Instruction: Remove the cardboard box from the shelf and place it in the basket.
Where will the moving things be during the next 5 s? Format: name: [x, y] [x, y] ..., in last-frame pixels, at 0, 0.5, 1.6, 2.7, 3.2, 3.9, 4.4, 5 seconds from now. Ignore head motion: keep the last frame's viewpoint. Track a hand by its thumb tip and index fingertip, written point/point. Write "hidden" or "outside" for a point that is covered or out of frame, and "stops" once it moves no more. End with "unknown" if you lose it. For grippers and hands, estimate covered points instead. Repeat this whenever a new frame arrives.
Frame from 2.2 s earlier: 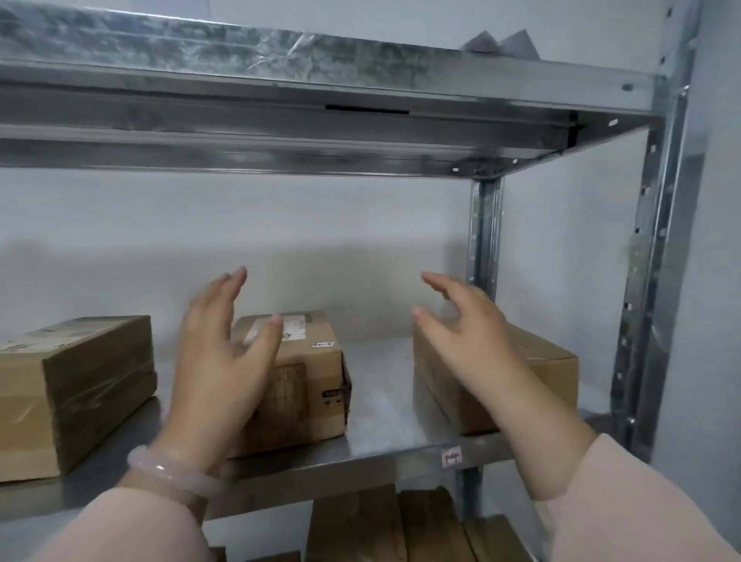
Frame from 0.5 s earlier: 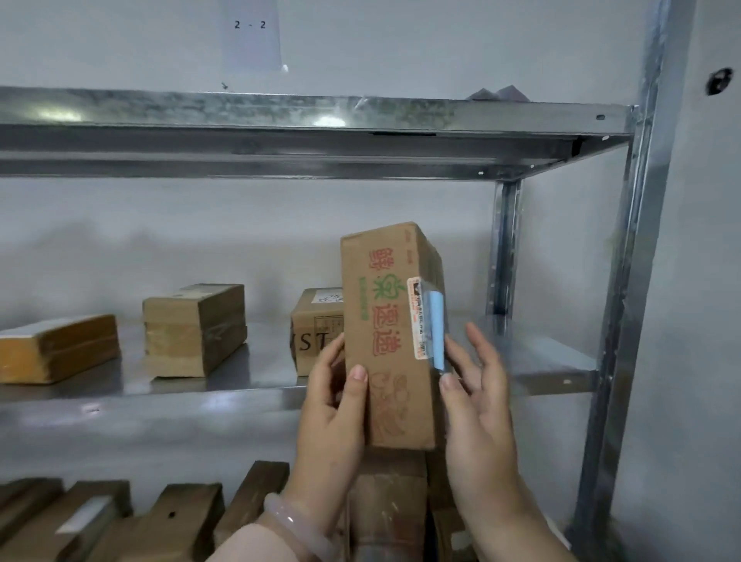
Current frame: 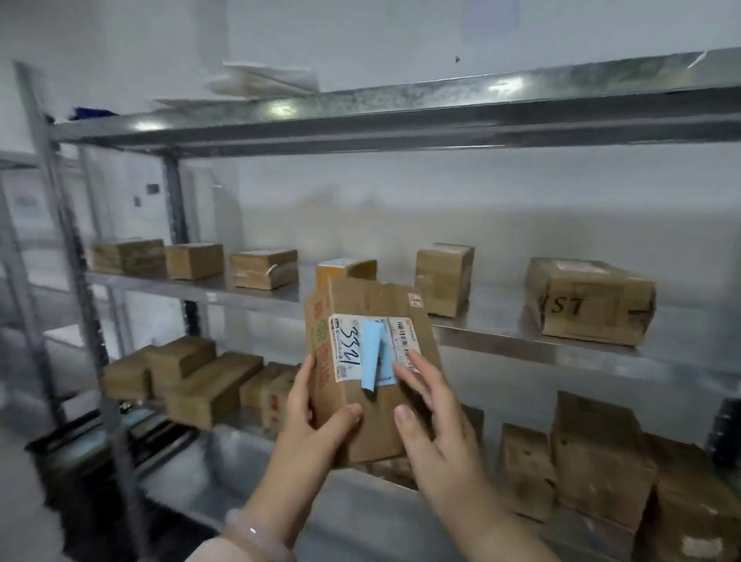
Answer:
cardboard box with red and green print and blue note: [370, 369] [105, 446] outside [20, 387] [95, 386] [128, 403] [121, 404] [121, 404]
left hand: [360, 416]/[321, 352] [47, 472]/[28, 426] outside outside [77, 388]/[84, 380] [107, 409]/[116, 398] [70, 373]/[85, 364] [51, 378]/[69, 357]
right hand: [396, 408]/[409, 353] [144, 468]/[165, 410] outside/[11, 386] [23, 389]/[51, 377] [84, 384]/[106, 377] [103, 397]/[125, 389] [67, 381]/[94, 367] [54, 388]/[78, 363]

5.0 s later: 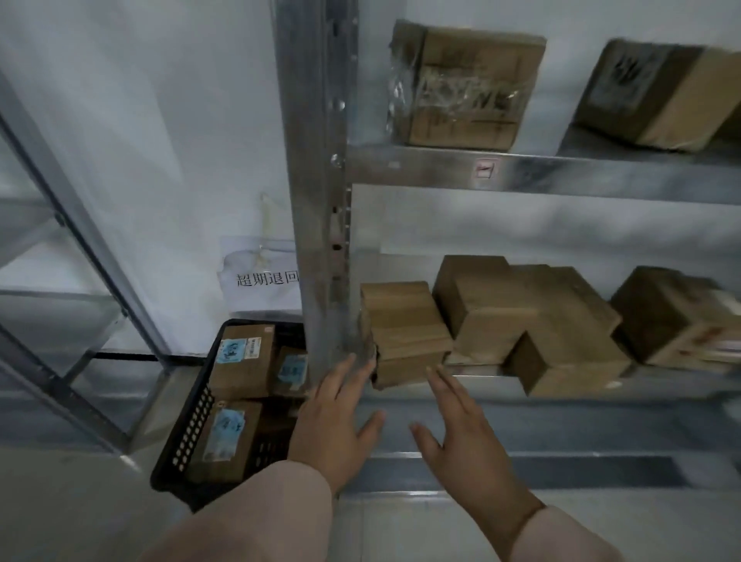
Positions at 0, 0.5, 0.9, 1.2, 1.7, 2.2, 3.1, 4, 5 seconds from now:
worn cardboard box with pink note: [404, 329] [402, 329] [396, 340] [412, 358] [414, 395] [363, 437] [281, 437] [274, 447] hidden
left hand: [384, 409]/[374, 355] [406, 327]/[382, 303] [399, 344]/[383, 313] [419, 377]/[416, 341] [438, 419]/[432, 408] [336, 485]/[336, 463] [247, 435]/[238, 421] [266, 445]/[259, 421] [491, 332]/[474, 291]
right hand: [410, 423]/[427, 364] [450, 380]/[465, 336] [470, 360]/[471, 331] [487, 361]/[472, 354] [504, 395]/[486, 393] [418, 455]/[406, 407] [285, 447]/[291, 414] [299, 457]/[311, 414] [521, 331]/[550, 299]

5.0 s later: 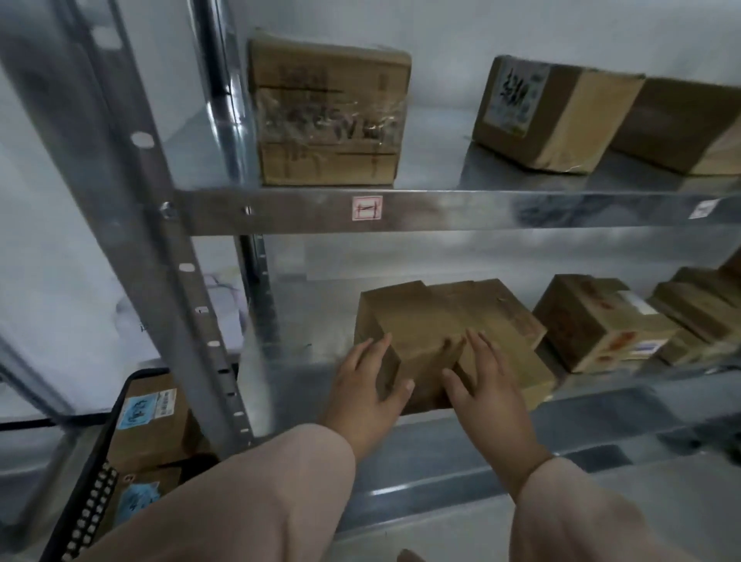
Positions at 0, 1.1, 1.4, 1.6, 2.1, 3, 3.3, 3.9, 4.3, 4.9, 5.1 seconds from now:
tall cardboard box with white shipping label: [411, 342] [363, 335] [391, 341] [388, 350] [355, 342] [326, 343] stops
long cardboard box with blue note and 7786 label: [498, 345] [498, 345] [498, 345] [498, 345] [498, 345] [476, 349] [463, 367] [479, 331] [473, 323] [493, 351] [490, 391]
left hand: [411, 378]/[390, 330] [323, 353]/[349, 357] [355, 356]/[357, 333] [386, 365]/[376, 344] [340, 343]/[331, 317] [408, 320]/[394, 276] [473, 376]/[433, 342] [472, 350]/[446, 319] [470, 328]/[455, 334] [474, 356]/[454, 337] [493, 437]/[450, 378]
right hand: [444, 369]/[471, 330] [434, 313]/[427, 296] [425, 339]/[434, 293] [418, 357]/[426, 307] [381, 361]/[396, 309] [498, 357]/[516, 329] [495, 380]/[498, 351] [536, 341]/[518, 328] [531, 333]/[526, 316] [538, 376]/[541, 341] [529, 431]/[537, 388]

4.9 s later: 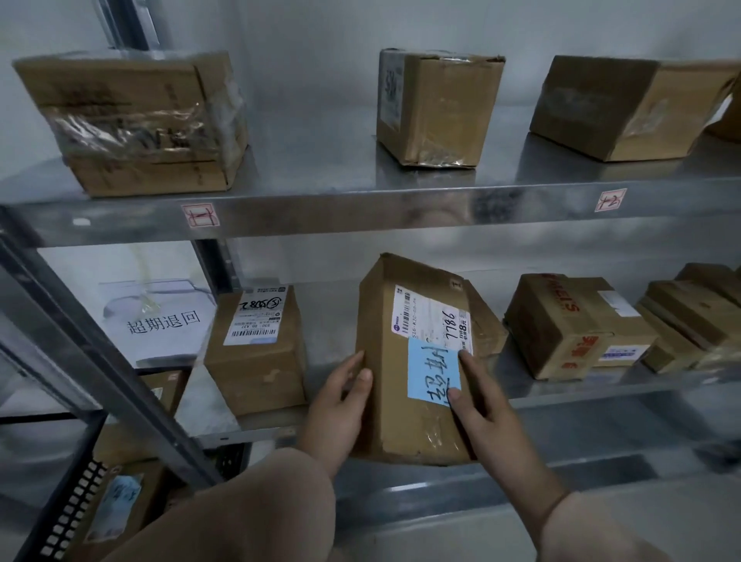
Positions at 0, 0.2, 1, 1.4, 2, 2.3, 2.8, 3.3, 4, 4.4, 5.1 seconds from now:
long cardboard box with blue note and 7786 label: [417, 359] [408, 401] outside outside [83, 532] [94, 513] [78, 514] [95, 513] stops
small narrow cardboard box with white label: [487, 324] [487, 324] [487, 324] [487, 324] [487, 324] [487, 324] [487, 324] [487, 324] [487, 324] [487, 324] [463, 321]
left hand: [371, 365]/[364, 344] [377, 452]/[353, 387] outside outside outside/[28, 525] [42, 545]/[49, 505] [45, 537]/[46, 500] [123, 546]/[137, 482] [479, 461]/[469, 387] [481, 375]/[465, 332] [460, 331]/[457, 308]
right hand: [449, 387]/[460, 350] [432, 447]/[447, 401] outside outside [82, 555]/[85, 509] [86, 543]/[90, 503] [64, 536]/[96, 481] outside/[186, 497] [503, 511]/[537, 434] [506, 399]/[526, 350] [476, 342]/[477, 326]

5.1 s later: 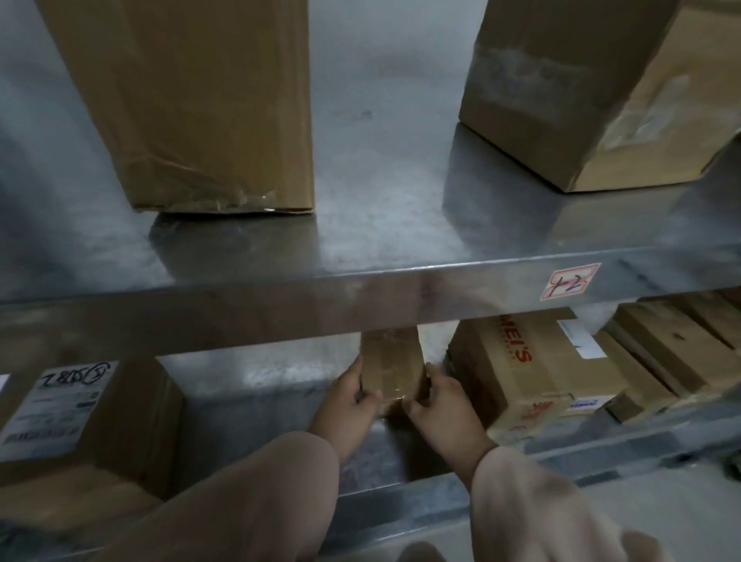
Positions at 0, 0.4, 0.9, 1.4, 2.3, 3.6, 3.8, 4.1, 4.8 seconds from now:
small narrow cardboard box with white label: [391, 365] [382, 378] [377, 382] [356, 398] stops
cardboard box with red-lettered tape and blue note: [505, 371] [505, 371] [505, 371] [505, 371] [476, 356] [337, 555] outside outside outside
left hand: [381, 389]/[381, 353] [378, 383]/[358, 368] [335, 408]/[342, 383] [354, 417]/[350, 380] [485, 353]/[454, 332] outside outside outside outside
right hand: [403, 400]/[408, 373] [395, 404]/[384, 377] [378, 420]/[400, 376] [433, 392]/[439, 348] [535, 367]/[520, 329] outside/[367, 537] outside outside outside

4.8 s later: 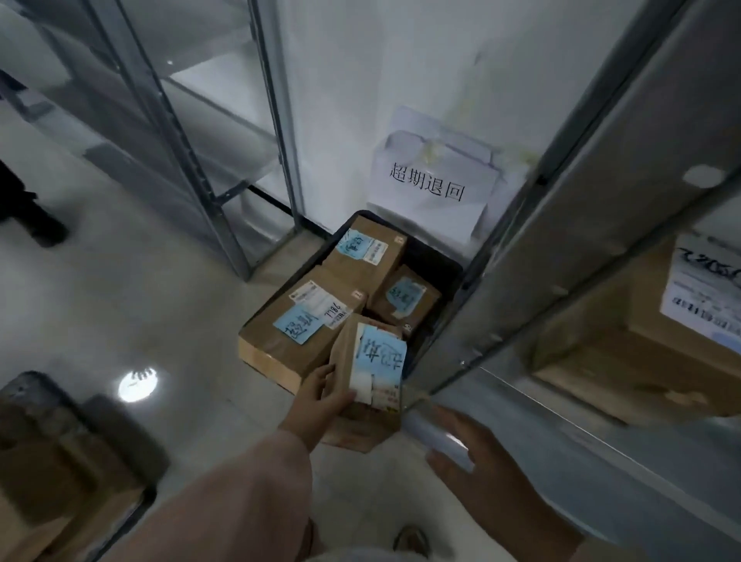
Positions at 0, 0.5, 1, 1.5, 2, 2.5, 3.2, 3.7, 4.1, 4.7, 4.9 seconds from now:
cardboard box with red-lettered tape and blue note: [368, 380] [371, 354] [373, 362] [391, 398] hidden hidden hidden hidden hidden hidden hidden
left hand: [356, 386]/[338, 363] [361, 359]/[353, 341] [358, 388]/[361, 364] [521, 513]/[543, 447] unknown
right hand: [423, 453]/[433, 405] [415, 431]/[419, 397] [420, 442]/[432, 411] outside/[621, 507] unknown

